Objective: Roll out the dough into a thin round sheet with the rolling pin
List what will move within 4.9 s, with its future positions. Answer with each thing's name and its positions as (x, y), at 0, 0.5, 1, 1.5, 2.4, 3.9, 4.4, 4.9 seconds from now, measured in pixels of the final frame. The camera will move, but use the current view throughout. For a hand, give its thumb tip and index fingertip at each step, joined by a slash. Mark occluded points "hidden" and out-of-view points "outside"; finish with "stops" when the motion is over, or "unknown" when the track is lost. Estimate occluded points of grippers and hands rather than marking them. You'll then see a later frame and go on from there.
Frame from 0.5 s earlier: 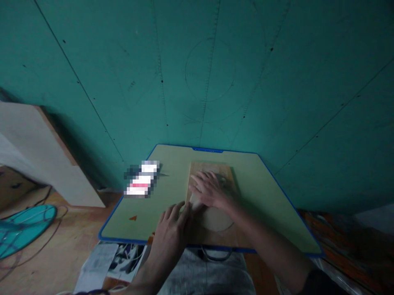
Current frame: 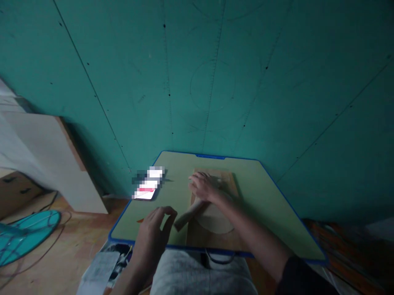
wooden rolling pin: (199, 204) (210, 214) (219, 213) (219, 213) (219, 213) (189, 206) (199, 214) (194, 212)
left hand: (173, 216)/(174, 217) (195, 213)/(190, 220) (205, 213)/(201, 227) (211, 220)/(213, 221) (212, 217)/(213, 217) (181, 228)/(188, 219) (168, 226)/(169, 229) (159, 229)/(159, 229)
right hand: (189, 184)/(187, 181) (208, 198)/(203, 191) (212, 216)/(202, 209) (213, 219)/(202, 214) (216, 218)/(216, 218) (180, 184)/(177, 180) (197, 197)/(192, 191) (190, 200)/(188, 193)

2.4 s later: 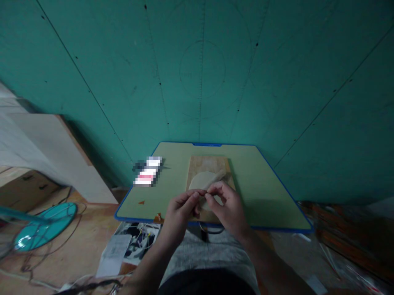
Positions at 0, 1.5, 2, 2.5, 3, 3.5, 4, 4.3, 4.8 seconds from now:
wooden rolling pin: (211, 190) (186, 189) (196, 196) (190, 194) (184, 187) (205, 195) (203, 187) (210, 203) (205, 193)
left hand: (201, 193)/(205, 195) (178, 208)/(185, 200) (165, 206)/(167, 208) (159, 209)/(160, 210) (158, 212)/(161, 215) (187, 204)/(196, 197) (196, 175)/(195, 172) (194, 212)/(194, 196) (196, 194)/(195, 184)
right hand: (206, 194)/(206, 195) (178, 171)/(175, 168) (193, 181)/(189, 177) (187, 184)/(186, 178) (172, 177)/(175, 167) (212, 199)/(207, 188) (210, 179)/(209, 172) (214, 211)/(211, 194) (209, 194)/(208, 181)

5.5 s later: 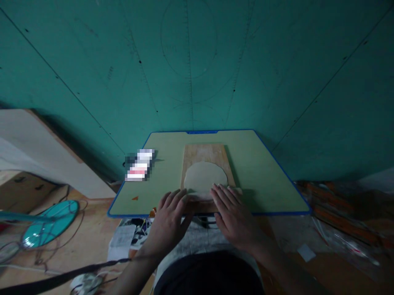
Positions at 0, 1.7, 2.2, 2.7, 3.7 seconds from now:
wooden rolling pin: (206, 196) (202, 195) (203, 195) (206, 197) (190, 177)
left hand: (191, 209)/(193, 198) (189, 203)/(191, 190) (190, 204)/(191, 190) (180, 206)/(182, 192) (170, 196)/(175, 187)

